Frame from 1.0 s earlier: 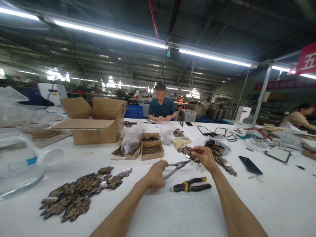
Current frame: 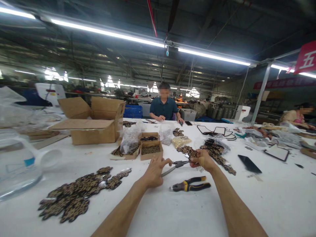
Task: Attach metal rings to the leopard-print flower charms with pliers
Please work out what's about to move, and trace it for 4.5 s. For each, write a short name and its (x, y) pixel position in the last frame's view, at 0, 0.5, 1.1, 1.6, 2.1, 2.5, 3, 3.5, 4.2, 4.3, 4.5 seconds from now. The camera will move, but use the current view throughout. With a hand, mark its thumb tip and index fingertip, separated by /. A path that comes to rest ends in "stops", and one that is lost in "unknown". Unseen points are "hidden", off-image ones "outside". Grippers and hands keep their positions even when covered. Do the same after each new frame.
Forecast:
grey needle-nose pliers: (175, 168) (175, 169) (169, 171) (147, 181) stops
leopard-print flower charm: (194, 157) (192, 159) (187, 154) (179, 157) (178, 161) (176, 163) (176, 169) (175, 170) (171, 171) stops
right hand: (190, 159)/(192, 157) (189, 167)/(192, 162) (185, 160)/(185, 158) (174, 164)/(176, 159) (178, 159)/(177, 161) (179, 163)/(177, 165) (176, 167)/(175, 169) (175, 164)/(176, 166) (173, 162)/(175, 164) stops

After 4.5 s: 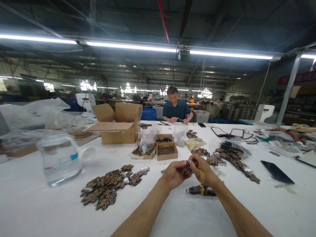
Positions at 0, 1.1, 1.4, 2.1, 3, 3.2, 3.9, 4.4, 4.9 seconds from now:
yellow and black pliers: (203, 190) (203, 190) (203, 190) (203, 190) (203, 190) (203, 190) (201, 166) (203, 168) (196, 173)
leopard-print flower charm: (187, 170) (183, 167) (183, 169) (185, 174) (174, 164) (172, 163) (172, 166) (176, 169) (169, 167)
left hand: (186, 163)/(189, 163) (187, 162)/(185, 163) (186, 164)/(184, 166) (189, 169)/(188, 171) (177, 158)/(177, 160) (176, 159)/(175, 160) (177, 161)/(175, 162) (180, 165)/(180, 166) (175, 164)/(175, 164)
right hand: (188, 162)/(189, 163) (217, 168)/(220, 167) unknown

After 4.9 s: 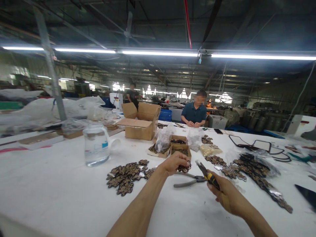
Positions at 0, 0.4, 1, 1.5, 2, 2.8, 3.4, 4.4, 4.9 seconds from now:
yellow and black pliers: (211, 178) (209, 171) (209, 171) (210, 170) (211, 169) (211, 170) (211, 170) (213, 171) (217, 170)
leopard-print flower charm: (184, 167) (191, 160) (192, 159) (194, 160) (194, 160) (194, 160) (194, 160) (193, 160) (198, 160)
left hand: (190, 165)/(190, 165) (194, 157)/(194, 158) (199, 158)/(199, 157) (199, 159)/(199, 158) (200, 159)/(201, 158) (200, 159)/(200, 158) (201, 160)/(201, 159) (199, 161)/(200, 161) (201, 162)/(204, 163)
right hand: (210, 186)/(207, 174) (213, 180)/(212, 160) (216, 181)/(212, 160) (220, 180)/(215, 160) (221, 178)/(215, 160) (221, 178)/(214, 162) (222, 178)/(215, 164) (222, 174)/(217, 165) (224, 171)/(221, 163)

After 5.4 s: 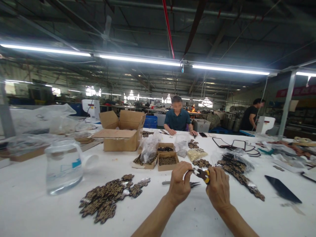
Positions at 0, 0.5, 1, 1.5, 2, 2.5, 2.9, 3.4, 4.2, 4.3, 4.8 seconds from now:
yellow and black pliers: (206, 176) (207, 178) (208, 177) (207, 178) (208, 178) (207, 178) (210, 175) (206, 194) (209, 203) stops
leopard-print flower charm: (189, 171) (189, 172) (189, 172) (189, 173) (189, 173) (188, 173) (189, 175) (186, 169) (196, 176) (196, 175) (197, 178)
left hand: (191, 173)/(195, 172) (192, 174)/(195, 173) (192, 174)/(195, 175) (192, 174)/(195, 174) (192, 174)/(195, 176) (192, 174)/(195, 175) (192, 176)/(195, 174) (190, 169)/(191, 168) (199, 176)/(202, 175) (199, 176)/(202, 175) (200, 179)/(203, 177)
right hand: (210, 176)/(208, 169) (212, 176)/(208, 169) (212, 176)/(208, 170) (211, 176)/(208, 170) (212, 177)/(208, 171) (211, 177)/(207, 170) (214, 180)/(210, 164) (215, 195)/(205, 188) (204, 179)/(204, 181) (204, 179)/(204, 181) (207, 177)/(206, 179)

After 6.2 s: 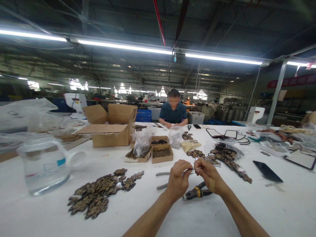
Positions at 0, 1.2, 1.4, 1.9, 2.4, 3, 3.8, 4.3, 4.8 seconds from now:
right hand: (198, 169)/(197, 171) (203, 175)/(204, 176) (203, 172)/(203, 174) (224, 164)/(224, 166) (215, 163)/(215, 160) (215, 164)/(215, 164) (224, 173)/(223, 173) (191, 173)/(192, 173) (189, 176)/(191, 176)

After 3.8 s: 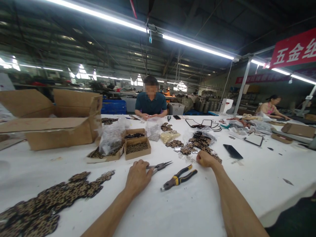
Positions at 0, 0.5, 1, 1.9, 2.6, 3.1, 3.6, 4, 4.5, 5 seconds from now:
grey needle-nose pliers: (156, 168) (156, 168) (156, 168) (154, 174) (152, 178) (150, 181) (145, 168) (146, 169) (149, 170) (148, 179)
left hand: (152, 167)/(150, 166) (163, 172)/(164, 169) (164, 173)/(164, 175) (141, 172)/(141, 169) (142, 170)/(141, 169) (146, 169)/(148, 172) (142, 163)/(144, 168) (145, 165)/(147, 167) (144, 163)/(146, 165) (139, 159)/(140, 161)
right hand: (200, 162)/(199, 162) (168, 168)/(169, 168) (165, 172)/(168, 171) (157, 184)/(160, 180) (155, 181)/(157, 172) (156, 181)/(157, 173) (147, 179)/(148, 177) (152, 188)/(150, 181) (155, 187)/(147, 175) (158, 188)/(148, 176)

